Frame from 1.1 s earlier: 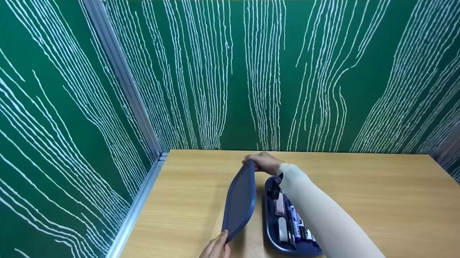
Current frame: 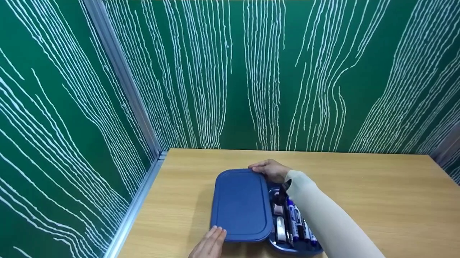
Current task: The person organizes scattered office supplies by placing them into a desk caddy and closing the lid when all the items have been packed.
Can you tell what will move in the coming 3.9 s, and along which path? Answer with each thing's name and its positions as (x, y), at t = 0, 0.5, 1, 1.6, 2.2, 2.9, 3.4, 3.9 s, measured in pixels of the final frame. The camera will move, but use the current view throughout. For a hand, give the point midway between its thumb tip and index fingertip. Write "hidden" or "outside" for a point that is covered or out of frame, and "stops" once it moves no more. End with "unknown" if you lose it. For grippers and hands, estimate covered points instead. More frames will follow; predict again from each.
blue plastic lid: (241, 204) (241, 204) (245, 203) (261, 203) (280, 207) (293, 212) stops
left hand: (234, 238) (223, 227) (230, 227) (245, 226) (264, 229) (279, 235) stops
right hand: (259, 167) (261, 166) (264, 166) (277, 166) (294, 170) (309, 176) stops

